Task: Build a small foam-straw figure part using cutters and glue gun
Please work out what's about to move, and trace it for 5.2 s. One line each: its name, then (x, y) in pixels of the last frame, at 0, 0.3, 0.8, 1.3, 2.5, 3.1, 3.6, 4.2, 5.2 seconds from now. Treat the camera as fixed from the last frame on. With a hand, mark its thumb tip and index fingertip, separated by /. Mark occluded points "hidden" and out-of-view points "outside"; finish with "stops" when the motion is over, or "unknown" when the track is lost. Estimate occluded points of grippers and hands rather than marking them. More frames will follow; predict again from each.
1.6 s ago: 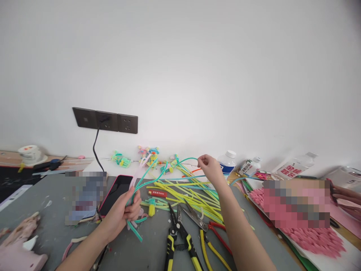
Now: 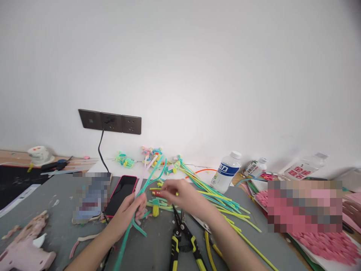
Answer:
light blue pipe cleaners: hidden hidden hidden hidden hidden (219, 154) (198, 191) (202, 173) (151, 205)
left hand: (147, 194)/(141, 209) (148, 193)/(146, 206) (148, 193)/(152, 202) (148, 195)/(153, 203) (146, 193)/(153, 197) (144, 190)/(150, 194) (143, 190)/(150, 194) (144, 190)/(151, 192) (145, 198)/(150, 197)
right hand: (163, 193)/(163, 198) (196, 166)/(195, 171) (209, 180)/(202, 178) (200, 182)/(199, 185) (201, 180)/(198, 180) (217, 157)/(214, 157) (191, 197)/(192, 195) (197, 175)/(201, 181) (140, 207)/(147, 233)

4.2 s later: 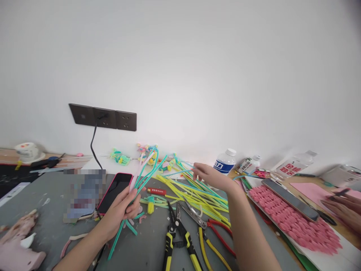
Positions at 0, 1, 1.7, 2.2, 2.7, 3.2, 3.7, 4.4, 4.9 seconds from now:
bunch of teal, blue and pink pipe cleaners: (132, 193) (134, 198) (131, 198) (128, 195) (124, 193) (126, 193) (127, 192) (126, 193) (127, 195)
teal pipe cleaner: (128, 205) (131, 212) (127, 213) (161, 184) (204, 176) hidden hidden hidden hidden
light blue pipe cleaners: (197, 170) (145, 204) (130, 205) (128, 207) (123, 205) (125, 205) (126, 205) (126, 206) (126, 208)
left hand: (138, 188)/(146, 190) (139, 196)/(144, 195) (138, 193)/(135, 210) (136, 187)/(135, 203) (126, 185)/(129, 190) (127, 185)/(132, 192) stops
right hand: (193, 172)/(197, 178) (133, 206)/(141, 231) (136, 197)/(143, 207) (166, 175)/(166, 179) (198, 172)/(202, 174) (192, 179)/(194, 179) (191, 175)/(191, 175) (217, 147)/(224, 155) unknown

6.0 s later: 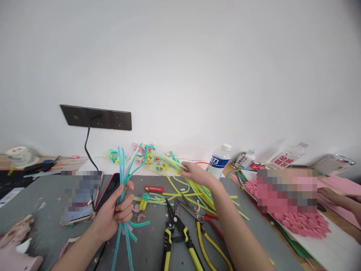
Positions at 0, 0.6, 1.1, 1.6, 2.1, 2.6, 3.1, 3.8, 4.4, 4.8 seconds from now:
bunch of teal, blue and pink pipe cleaners: (123, 194) (124, 194) (124, 193) (125, 196) (126, 197) (127, 197) (125, 196) (129, 204) (128, 205) (117, 199)
light blue pipe cleaners: (122, 206) (123, 206) (123, 205) (125, 206) (125, 205) (126, 205) (124, 206) (128, 212) (125, 214) (117, 207)
pale green pipe cleaners: (189, 169) (209, 163) (221, 176) (231, 183) (222, 171) (222, 181) (256, 173) (141, 211) (128, 205) (117, 195)
left hand: (125, 185)/(129, 193) (125, 187)/(132, 194) (126, 186)/(132, 194) (130, 190)/(130, 201) (129, 189)/(129, 202) (130, 192)/(131, 204) (128, 188)/(129, 202) (132, 195)/(136, 205) (139, 195)/(141, 197) (126, 185)/(127, 191)
right hand: (185, 173)/(187, 174) (198, 153)/(197, 158) (198, 165)/(199, 172) (203, 172)/(210, 182) (205, 166)/(197, 165) (202, 178)/(204, 184) (232, 159)/(242, 173) (129, 194)/(143, 194) (168, 216)/(170, 201) (166, 260)/(174, 220)

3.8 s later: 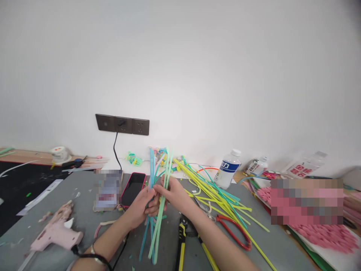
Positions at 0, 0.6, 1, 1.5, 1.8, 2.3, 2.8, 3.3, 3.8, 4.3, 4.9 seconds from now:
bunch of teal, blue and pink pipe cleaners: (151, 196) (149, 197) (141, 191) (142, 190) (140, 189) (140, 188) (136, 186) (132, 185) (132, 185) (130, 184) (128, 183)
light blue pipe cleaners: (151, 202) (148, 204) (142, 197) (142, 196) (140, 195) (140, 194) (137, 192) (133, 191) (133, 192) (131, 190) (129, 189)
pale green pipe cleaners: (162, 202) (149, 197) (141, 187) (143, 187) (140, 186) (140, 185) (136, 183) (132, 183) (132, 184) (130, 183) (128, 182)
black and yellow wire cutters: (187, 224) (187, 224) (186, 221) (186, 220) (185, 219) (186, 219) (192, 201) stops
yellow-handled scissors: (212, 225) (212, 225) (212, 225) (212, 225) (214, 221) (215, 220) (216, 208) stops
red-handled scissors: (218, 218) (218, 218) (218, 218) (218, 218) (218, 218) (218, 218) (223, 202) stops
left hand: (154, 188)/(156, 198) (160, 189)/(159, 192) (149, 179)/(148, 185) (150, 179)/(151, 184) (147, 177)/(148, 182) (146, 176)/(147, 182) (143, 174)/(142, 179) (136, 172)/(135, 176) (136, 172)/(134, 176) (132, 172)/(130, 175) (130, 170)/(128, 174)
right hand: (152, 186)/(162, 189) (184, 209)/(185, 198) (181, 252)/(188, 217) (187, 255)/(190, 221) (189, 236)/(190, 212) (204, 227)/(199, 223) (205, 208)/(199, 198) (152, 212)/(145, 211) (146, 209)/(142, 202) (154, 191)/(150, 193) (163, 196)/(157, 198)

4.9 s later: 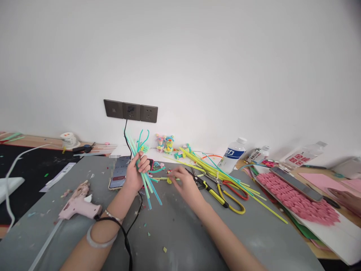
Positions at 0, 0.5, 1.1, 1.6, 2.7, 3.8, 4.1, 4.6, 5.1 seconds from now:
bunch of teal, blue and pink pipe cleaners: (140, 165) (143, 165) (142, 165) (142, 166) (146, 167) stops
left hand: (141, 154)/(140, 157) (144, 154)/(143, 158) (145, 154)/(143, 158) (145, 154)/(143, 158) (148, 157)/(149, 159) stops
right hand: (172, 176)/(167, 178) (166, 248)/(165, 252) (147, 232)/(144, 238) (148, 227)/(143, 234) (171, 211)/(168, 186) (195, 195)/(190, 190) (188, 193)/(185, 188) (190, 192)/(188, 194) (192, 188)/(189, 191)

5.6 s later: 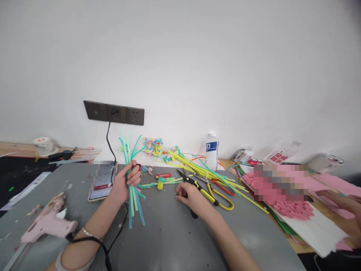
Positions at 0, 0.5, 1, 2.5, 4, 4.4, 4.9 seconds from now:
right hand: (179, 198)/(177, 195) (179, 196)/(178, 199) (182, 165)/(183, 167) (185, 184)/(184, 189) (177, 192)/(176, 195) (179, 195)/(177, 199) (178, 194)/(176, 196)

